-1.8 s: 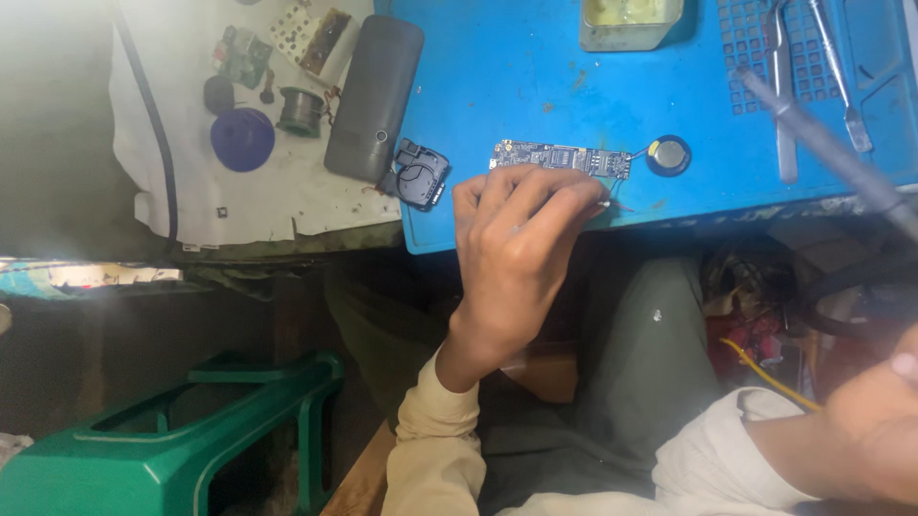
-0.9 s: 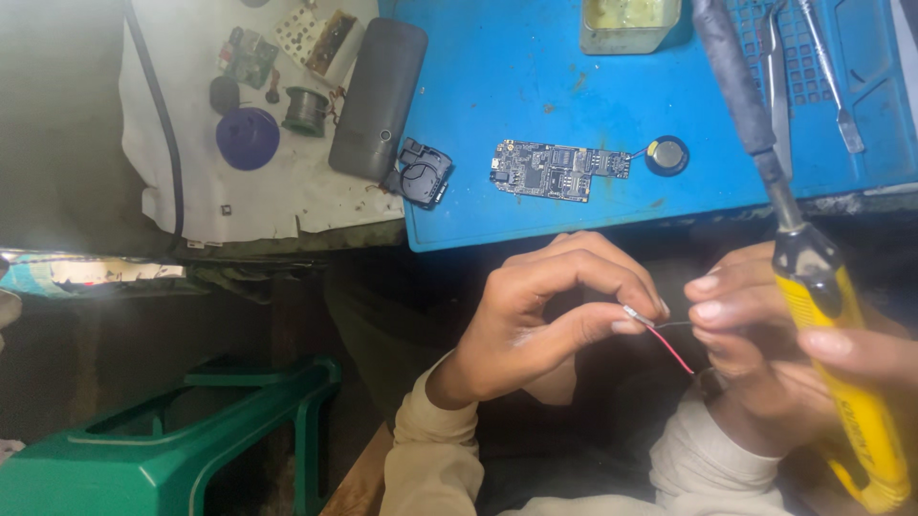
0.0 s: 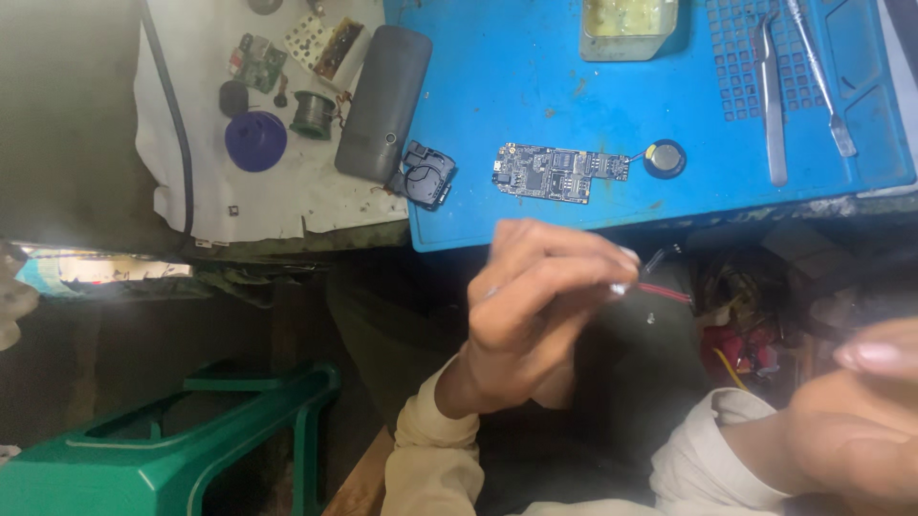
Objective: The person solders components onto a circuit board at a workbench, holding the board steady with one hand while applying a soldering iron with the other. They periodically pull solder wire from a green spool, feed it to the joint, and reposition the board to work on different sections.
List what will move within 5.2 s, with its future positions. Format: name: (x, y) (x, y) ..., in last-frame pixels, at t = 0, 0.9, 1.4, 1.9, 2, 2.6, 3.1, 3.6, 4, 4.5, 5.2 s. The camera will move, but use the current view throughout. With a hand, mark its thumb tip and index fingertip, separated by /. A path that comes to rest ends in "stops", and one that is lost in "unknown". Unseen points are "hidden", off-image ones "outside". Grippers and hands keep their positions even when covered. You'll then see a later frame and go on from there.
yellow-handled soldering iron: (831, 274) (802, 294) (797, 295) (798, 295) (797, 293) (785, 296) (834, 298) (835, 300) (812, 303) (805, 300) (775, 307)
small component with red and black wires: (624, 285) (602, 206) (602, 206) (603, 207) (603, 205) (601, 206) (602, 206) (601, 194) stops
left hand: (615, 287)/(617, 271) (595, 210)/(593, 194) (592, 209)/(593, 193) (592, 209)/(595, 190) (594, 209)/(595, 190) (591, 211)/(593, 192) (594, 210)/(595, 191) (595, 200)/(592, 187) stops
right hand: (885, 364)/outside (856, 347)/(862, 329) (856, 355)/(858, 326) (862, 358)/(854, 320) (868, 362)/(855, 320) (876, 391)/(856, 323) (910, 389)/(895, 318) (900, 384)/(888, 330) (883, 389)/(874, 332) (869, 342)/(866, 321) (822, 374)/(841, 343)

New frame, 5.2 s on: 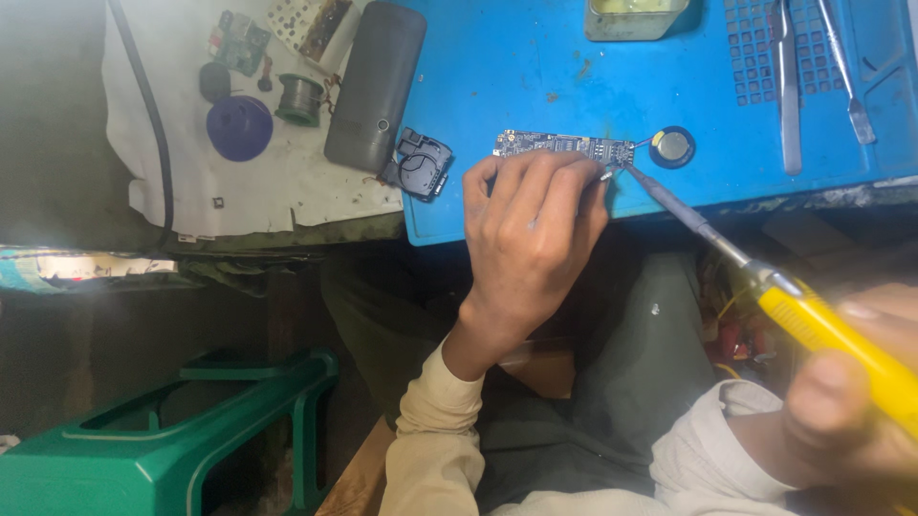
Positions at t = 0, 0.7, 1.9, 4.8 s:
yellow-handled soldering iron: (782, 295) (801, 284) (795, 281) hidden
left hand: (599, 183)/(594, 167) (601, 181)/(595, 165) (599, 179)/(593, 162) (571, 229)/(609, 171)
right hand: (828, 363)/(848, 331) (869, 372)/(871, 318) (851, 369)/(860, 316) unknown

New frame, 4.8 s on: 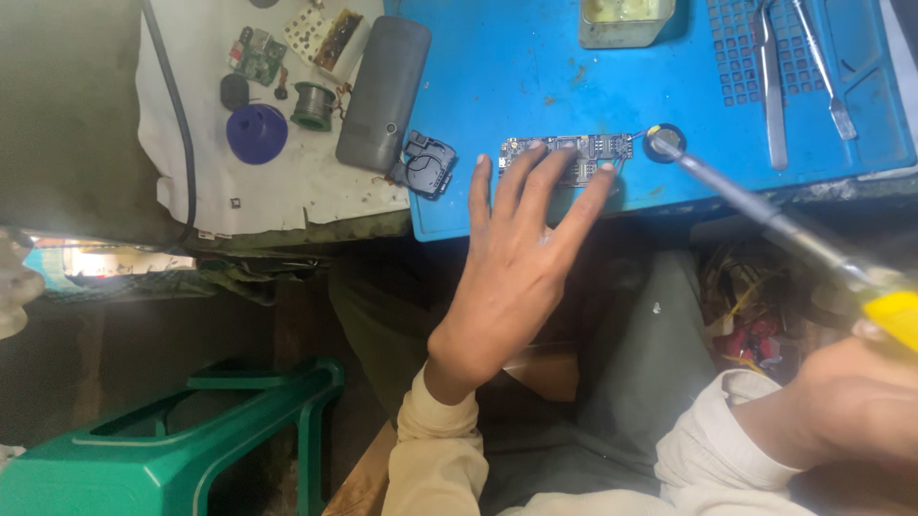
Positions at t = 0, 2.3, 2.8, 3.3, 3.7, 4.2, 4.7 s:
yellow-handled soldering iron: hidden hidden hidden (808, 245) (848, 300) hidden hidden
green spool of solder wire: (314, 106) (322, 90) (431, 150) (718, 224) (689, 231) (458, 68) (442, 65)
left hand: (570, 229)/(605, 172) (335, 87)/(297, 67) (420, 169)/(396, 138) (674, 253)/(666, 213) (685, 268)/(663, 206) (480, 74)/(450, 34) (335, 113)/(324, 98)

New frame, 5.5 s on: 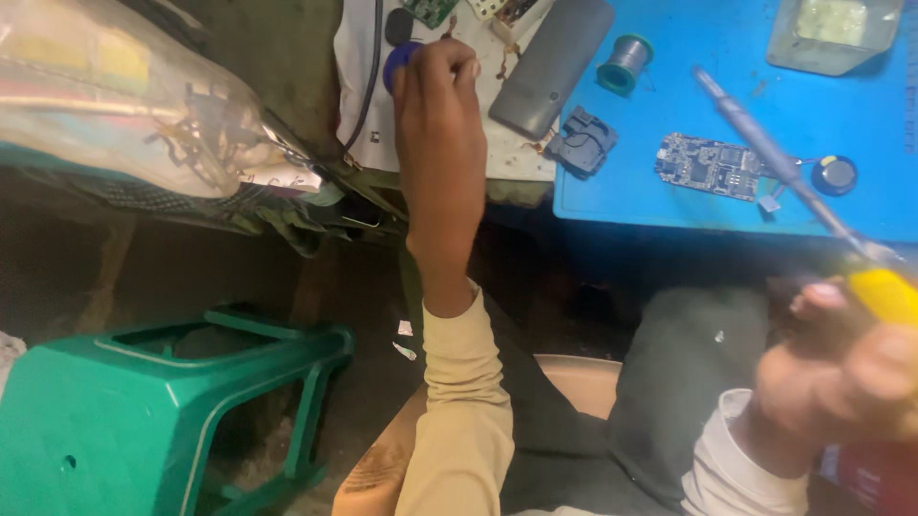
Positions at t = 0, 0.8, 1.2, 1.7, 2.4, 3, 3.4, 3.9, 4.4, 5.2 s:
yellow-handled soldering iron: (863, 265) (740, 199) (766, 197) (736, 191) (757, 188) (754, 185) (756, 182) (763, 182) (776, 178) (820, 187)
left hand: (472, 69)/(462, 60) (495, 101)/(492, 54) (494, 91)/(491, 68) (484, 91)/(467, 71) (470, 103)/(449, 80) (468, 107)/(451, 85) (469, 104)/(451, 88) (469, 104)/(450, 86) (473, 99)/(457, 81) (479, 91)/(465, 81)
right hand: (893, 332)/(884, 288) (774, 250)/(773, 220) (795, 265)/(801, 221) (765, 241)/(781, 211) (810, 236)/(785, 219) (811, 228)/(776, 214) (810, 229)/(776, 213) (815, 233)/(785, 216) (825, 231)/(794, 215) (866, 248)/(825, 232)

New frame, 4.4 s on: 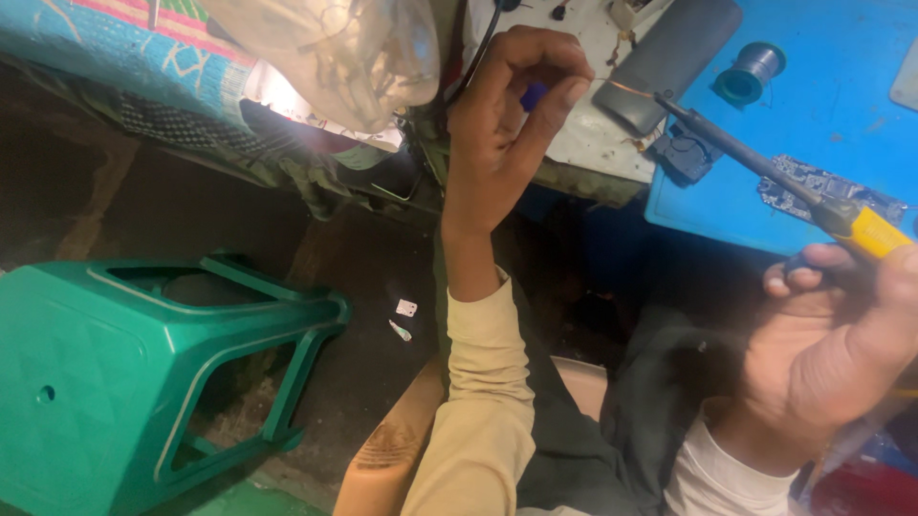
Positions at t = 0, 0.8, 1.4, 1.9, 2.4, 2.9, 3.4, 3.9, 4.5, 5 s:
yellow-handled soldering iron: (852, 224) (888, 240) outside outside outside (909, 372) (894, 365) stops
green spool of solder wire: (749, 73) (749, 73) (749, 73) (725, 81) (808, 240) (785, 289) (792, 297) (795, 305) stops
short piece of copper wire: (624, 86) (625, 77) hidden hidden (566, 102) stops
left hand: (580, 90)/(571, 67) (584, 82)/(576, 68) (626, 169)/(717, 108) (731, 89)/(712, 60) (784, 275)/(777, 188) (771, 323)/(757, 250) (777, 332)/(768, 257) (777, 342)/(768, 267) stops
right hand: (898, 285)/(861, 264) outside/(882, 285) outside outside outside outside/(917, 472) outside/(912, 478) outside/(909, 481) outside/(911, 489) outside/(915, 487)

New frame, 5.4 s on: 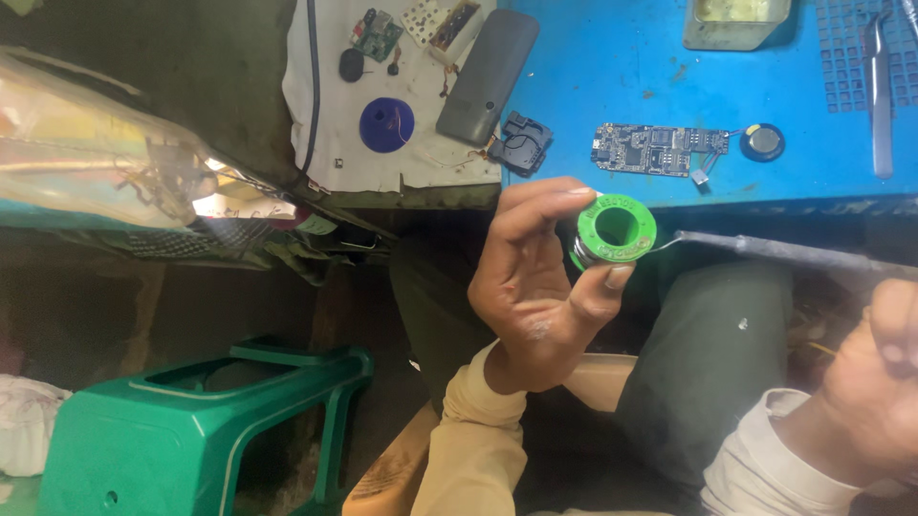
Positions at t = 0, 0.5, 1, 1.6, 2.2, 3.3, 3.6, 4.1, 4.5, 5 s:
yellow-handled soldering iron: (868, 265) (867, 267) (867, 267) (866, 241) outside outside (915, 259) (912, 258) outside outside
green spool of solder wire: (611, 231) (614, 231) (622, 228) (525, 178) (588, 121) (581, 105) stops

